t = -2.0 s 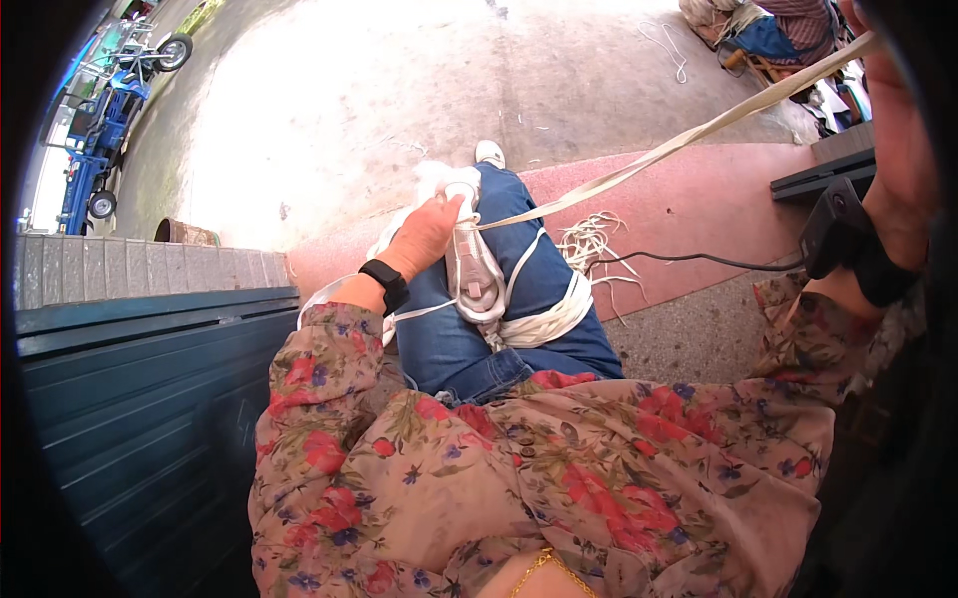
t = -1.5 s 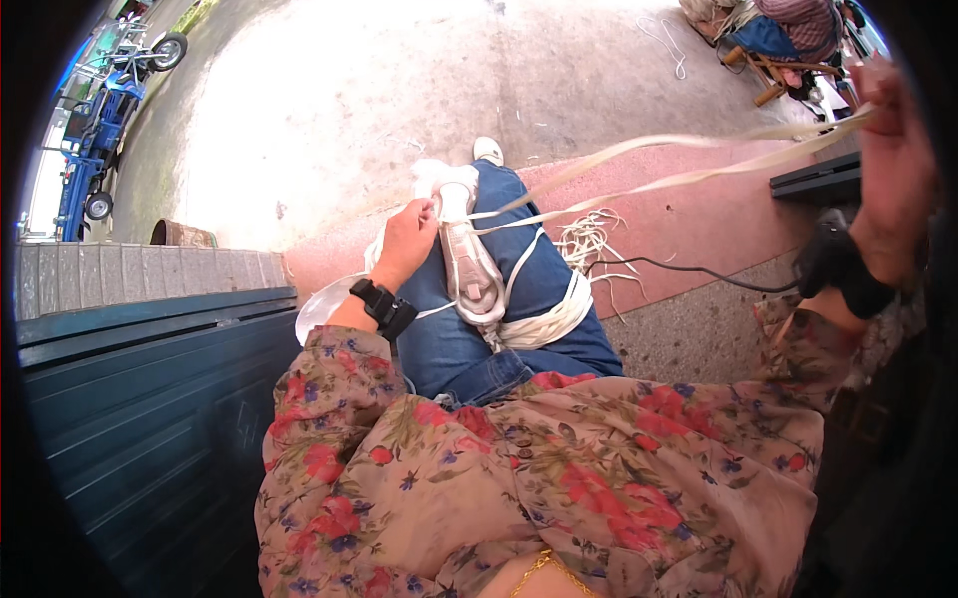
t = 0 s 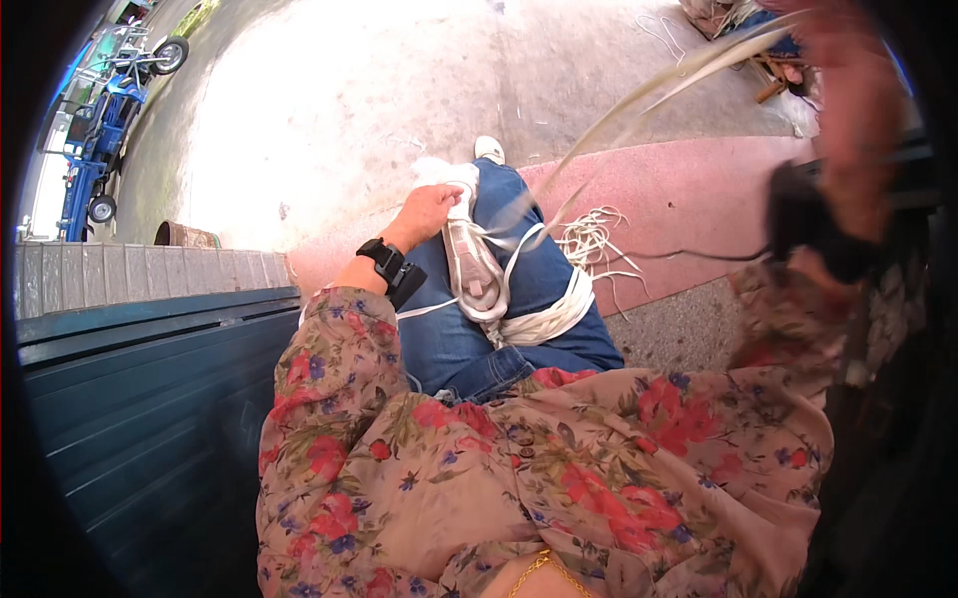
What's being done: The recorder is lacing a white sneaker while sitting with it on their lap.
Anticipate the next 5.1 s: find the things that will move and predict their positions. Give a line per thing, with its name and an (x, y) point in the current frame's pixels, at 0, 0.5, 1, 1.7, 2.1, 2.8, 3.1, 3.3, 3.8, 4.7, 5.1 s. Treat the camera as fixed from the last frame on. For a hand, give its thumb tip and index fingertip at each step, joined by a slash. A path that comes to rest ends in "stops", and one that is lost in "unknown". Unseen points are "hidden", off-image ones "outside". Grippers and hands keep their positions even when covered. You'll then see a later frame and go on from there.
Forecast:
white sneaker: (469, 248) (468, 250) (452, 248) (452, 248) (452, 248) (464, 229) (466, 245) stops
flat white shoelace: (482, 235) (464, 227) (443, 218) (458, 226) (455, 213) (473, 219) (491, 203) (456, 210) (459, 231) stops
left hand: (452, 200)/(461, 193) (451, 204)/(456, 195) (179, 166)/(177, 187) (432, 242)/(435, 250) (457, 212)/(449, 205) (476, 262)/(475, 245) (483, 227)/(485, 224) (220, 211)/(221, 231) (333, 254)/(329, 262) (433, 240)/(434, 244) (437, 237)/(437, 242)

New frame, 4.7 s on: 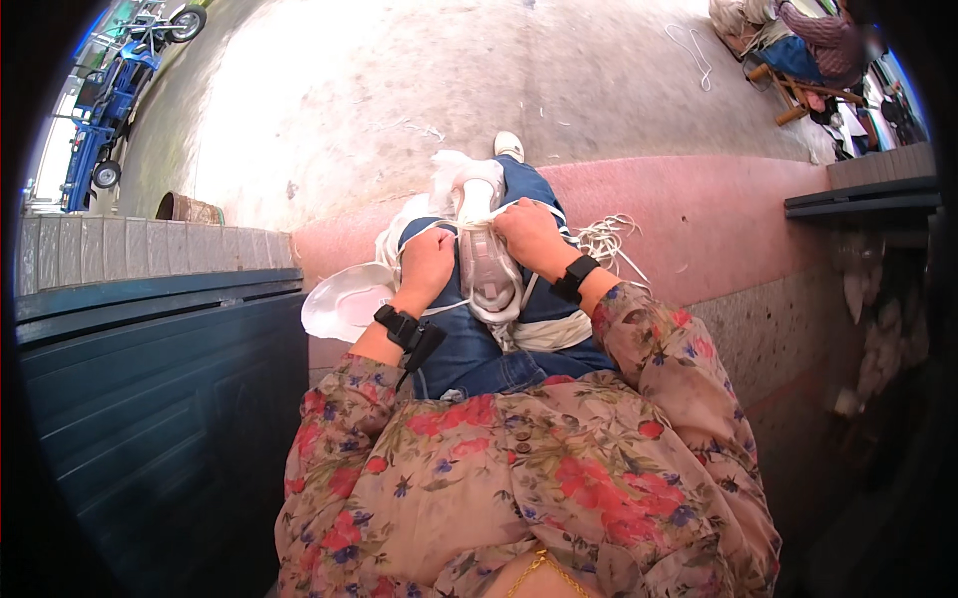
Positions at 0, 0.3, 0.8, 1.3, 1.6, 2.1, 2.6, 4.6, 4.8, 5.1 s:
flat white shoelace: (477, 224) (478, 224) (481, 223) (486, 227) (514, 215) (490, 221) hidden (516, 207) (499, 244) (494, 239)
left hand: (451, 236)/(451, 241) (455, 235)/(454, 239) (475, 251)/(462, 246) (470, 222)/(470, 209) (505, 206)/(512, 183) (505, 195)/(499, 167) (477, 198)/(482, 184) (507, 230)/(517, 224) (343, 171)/(357, 173) (194, 202)/(202, 200)
right hand: (506, 234)/(505, 233) (506, 231)/(513, 232) (502, 245)/(513, 241) (512, 242)/(507, 236) (504, 244)/(502, 235) (530, 208)/(523, 205) unknown

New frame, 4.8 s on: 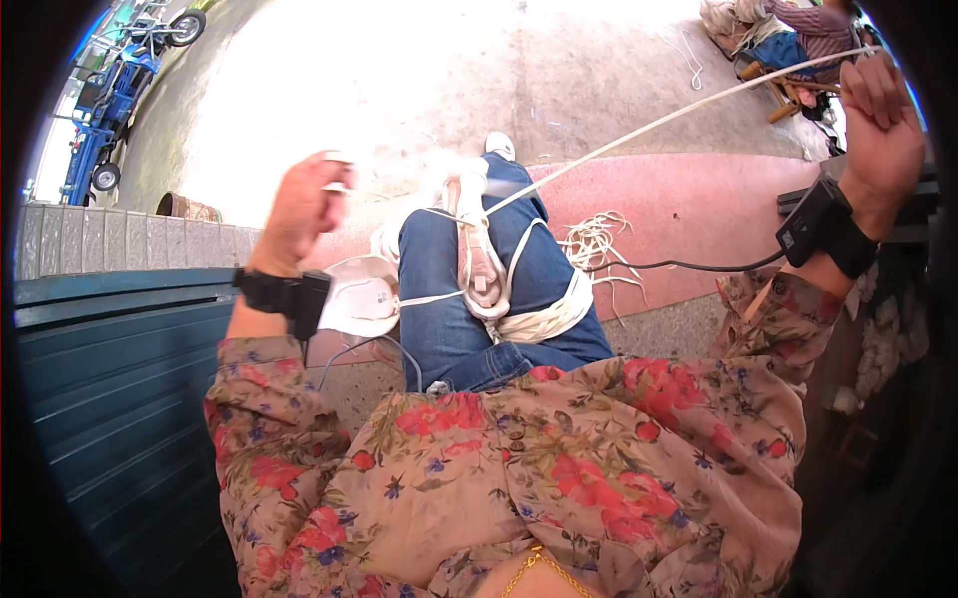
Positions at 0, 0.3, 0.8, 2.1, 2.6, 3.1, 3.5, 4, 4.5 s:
flat white shoelace: (477, 217) (477, 221) (474, 226) (468, 228) (473, 226) (471, 228) (510, 209) (478, 219) (501, 226)
left hand: (336, 163)/(350, 165) (193, 197)/(200, 195) (208, 207)/(219, 207) (444, 241)/(441, 245) (458, 234)/(449, 237) (452, 252)/(448, 245) (500, 203)/(505, 175) (490, 183)/(477, 163) (478, 242)/(473, 216)

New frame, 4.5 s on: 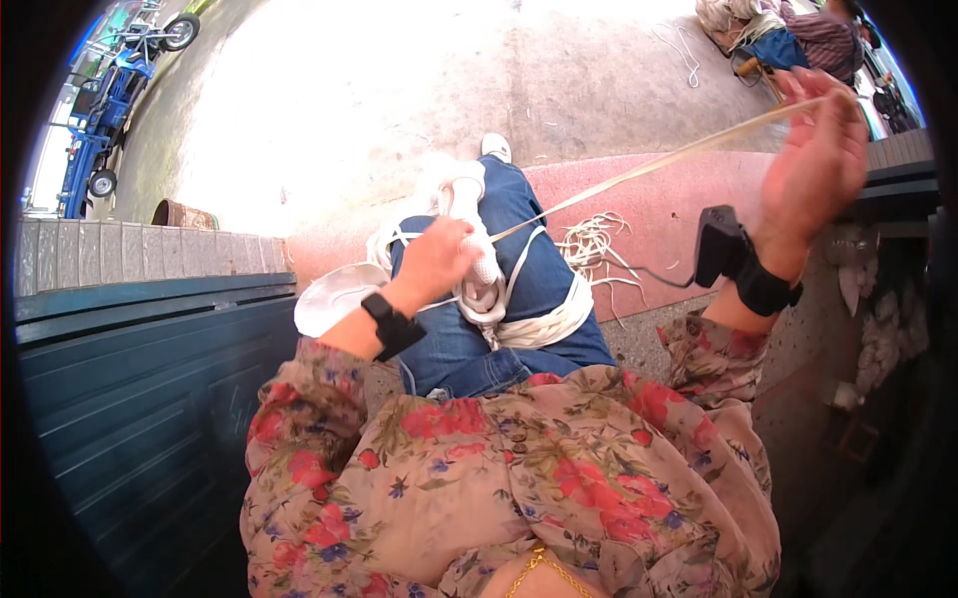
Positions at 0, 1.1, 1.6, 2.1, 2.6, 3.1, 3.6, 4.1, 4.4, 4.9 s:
white sneaker: (479, 254) (461, 254) (454, 240) (473, 256) stops
flat white shoelace: (493, 238) (459, 239) (449, 230) (462, 240) (469, 244) (476, 244) (463, 237) (459, 237) (461, 237) (468, 240)
left hand: (471, 249)/(466, 223) (424, 244)/(430, 235) (440, 243)/(436, 245) (416, 234)/(419, 225) (448, 228)/(450, 225) (461, 248)/(461, 246) (239, 109)/(242, 116) (373, 230)/(380, 228) (452, 260)/(451, 258) (455, 257)/(453, 258)
right hand: (848, 95)/(828, 80) (479, 281)/(482, 280) (458, 251)/(456, 248) (724, 169)/(718, 177) (836, 228)/(830, 237) (827, 230)/(815, 227) (532, 254)/(542, 265) (465, 298)/(471, 307) (463, 292)/(470, 299) (486, 299)/(489, 308)

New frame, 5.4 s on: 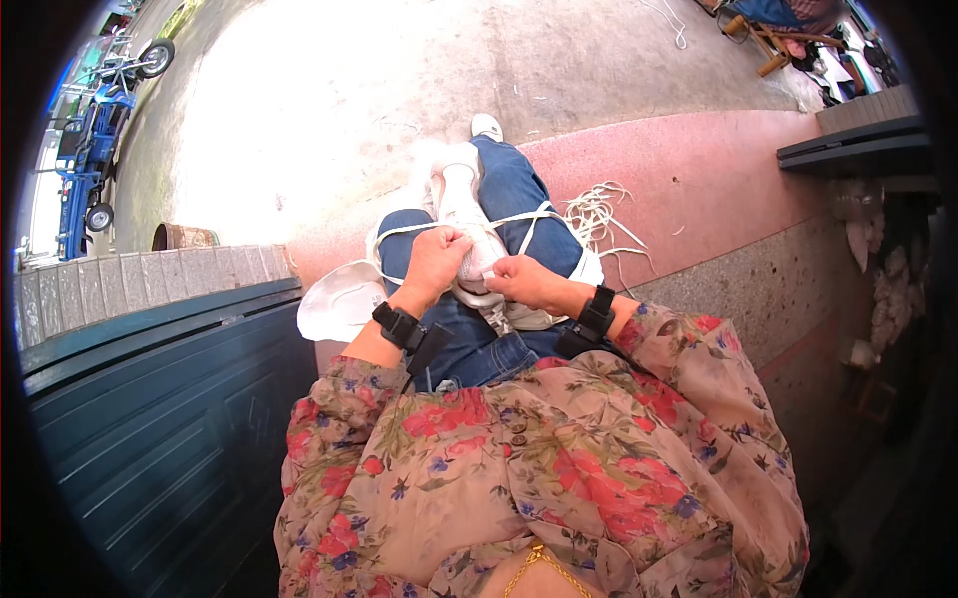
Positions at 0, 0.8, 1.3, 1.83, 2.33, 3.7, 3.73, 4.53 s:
flat white shoelace: (469, 226) (474, 224) (484, 215) (457, 225) (454, 219) (459, 226) stops
left hand: (466, 240)/(462, 245) (469, 230)/(461, 215) (477, 211)/(475, 185) (302, 75)/(320, 72) (275, 106)/(288, 98) (224, 276)/(233, 271) (220, 276)/(229, 272) (428, 240)/(431, 231)
right hand: (485, 282)/(496, 293) (494, 237)/(499, 247) (530, 154)/(522, 179) (507, 225)/(508, 227) (485, 229)/(486, 230) (664, 120)/(658, 127) (677, 121)/(672, 126) (493, 242)/(495, 233)

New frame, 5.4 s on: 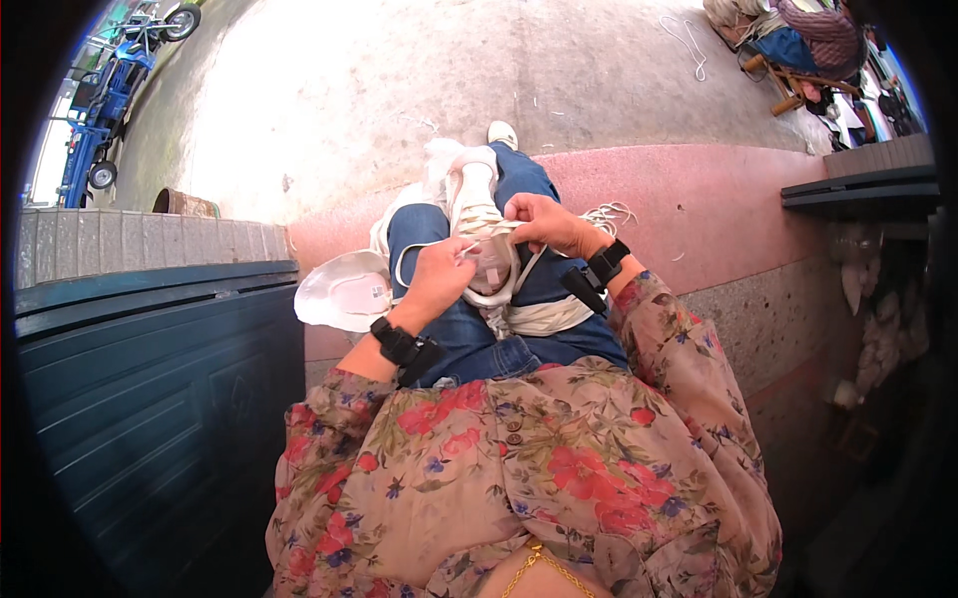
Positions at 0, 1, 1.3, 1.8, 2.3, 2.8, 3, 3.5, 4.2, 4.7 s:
left hand: (476, 262)/(475, 249) (458, 242)/(458, 230) (463, 245)/(464, 232) (474, 241)/(478, 230) (472, 241)/(476, 230) (280, 196)/(289, 201) (165, 199)/(173, 202) (344, 220)/(347, 214) (441, 245)/(438, 245) (440, 234)/(439, 233)
right hand: (512, 239)/(509, 223) (496, 222)/(494, 204) (493, 221)/(484, 209) (484, 226)/(477, 220) (477, 239)/(475, 234) (498, 230)/(489, 218) (494, 226)/(487, 213) (514, 227)/(515, 233) stops

